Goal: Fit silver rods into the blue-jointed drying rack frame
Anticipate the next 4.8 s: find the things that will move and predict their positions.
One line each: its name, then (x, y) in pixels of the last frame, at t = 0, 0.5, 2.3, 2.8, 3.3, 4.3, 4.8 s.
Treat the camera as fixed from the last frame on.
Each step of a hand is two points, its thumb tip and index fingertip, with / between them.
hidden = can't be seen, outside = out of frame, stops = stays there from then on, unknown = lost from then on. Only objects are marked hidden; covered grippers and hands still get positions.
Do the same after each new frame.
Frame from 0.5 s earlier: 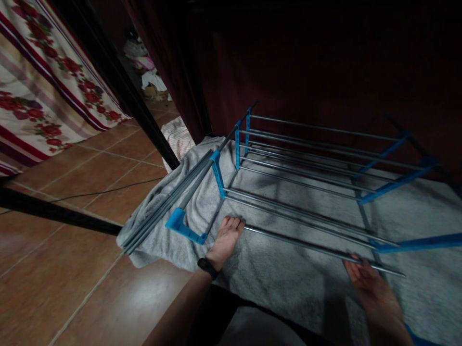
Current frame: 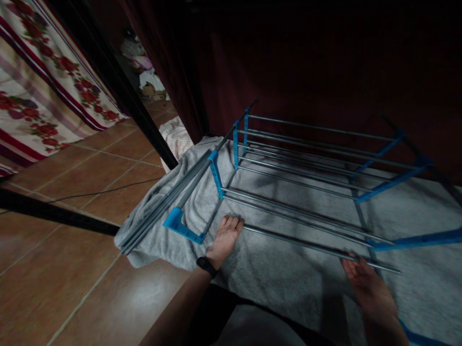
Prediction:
silver metal rod: (303, 244) (299, 243) (273, 229) (273, 229) (276, 233) (287, 237) (284, 237)

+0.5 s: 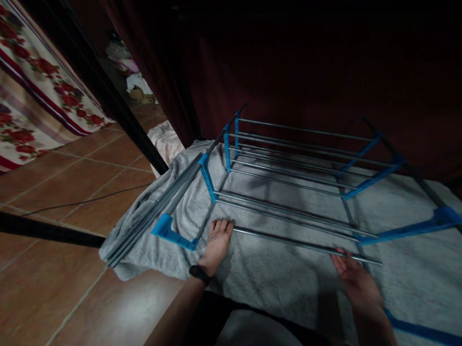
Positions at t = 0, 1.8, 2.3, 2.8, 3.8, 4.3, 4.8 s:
silver metal rod: (292, 242) (267, 230) (266, 231) (269, 235) (280, 238) stops

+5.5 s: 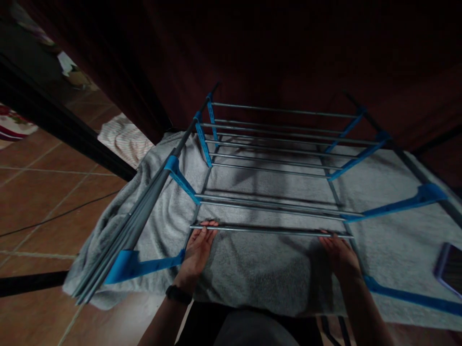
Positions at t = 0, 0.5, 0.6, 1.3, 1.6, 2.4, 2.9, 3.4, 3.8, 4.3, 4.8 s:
left hand: (207, 227)/(204, 225) (204, 224)/(204, 224) (204, 223)/(204, 223) (203, 220)/(205, 222) (203, 220)/(205, 221) (196, 219)/(198, 221) (197, 219)/(193, 217) (195, 219)/(191, 216) (195, 217)/(192, 215) (197, 212)/(194, 213) (208, 214)/(203, 214)

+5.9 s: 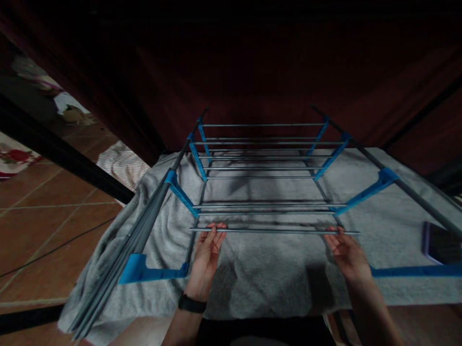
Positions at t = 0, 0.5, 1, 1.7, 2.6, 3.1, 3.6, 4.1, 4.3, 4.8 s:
silver metal rod: (273, 231) (273, 233) (273, 232) (261, 229) (256, 228) (251, 227) (246, 226) (239, 223) (235, 224) (233, 222)
left hand: (217, 227)/(213, 227) (219, 227)/(216, 226) (221, 222)/(219, 221) (233, 221)/(229, 217) (240, 221)/(235, 213) stops
right hand: (338, 231)/(341, 232) (336, 236)/(340, 236) (335, 239)/(338, 238) (330, 244)/(331, 241) (331, 248)/(334, 245) unknown

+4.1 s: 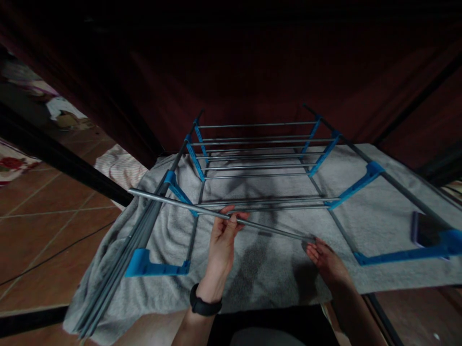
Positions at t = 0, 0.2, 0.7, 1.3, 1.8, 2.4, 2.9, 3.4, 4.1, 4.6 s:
silver metal rod: (237, 220) (233, 221) (231, 219) (229, 218) (225, 216) (213, 208) (205, 199) (203, 193) (217, 176) (247, 166)
left hand: (237, 215)/(232, 210) (239, 217)/(233, 209) (239, 218)/(232, 210) (242, 218)/(233, 208) (246, 220)/(238, 210) (246, 217)/(239, 209) (250, 220)/(243, 210) (249, 221)/(243, 209) (251, 221)/(245, 205) (254, 223)/(252, 210)
right hand: (314, 243)/(315, 241) (313, 243)/(315, 241) (311, 244)/(313, 239) (310, 244)/(312, 243) (306, 243)/(306, 245) (295, 245)/(296, 251) (287, 251)/(286, 253) (283, 252)/(281, 254) stops

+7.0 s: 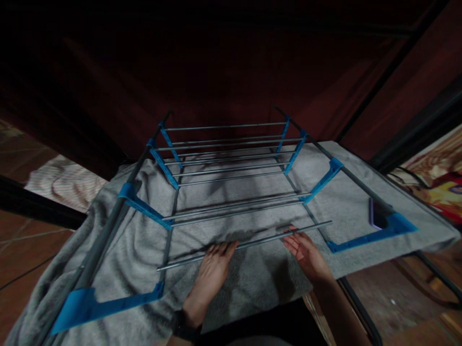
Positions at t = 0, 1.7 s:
silver metal rod: (251, 243) (268, 239)
left hand: (219, 260)/(238, 244) (196, 260)/(203, 254)

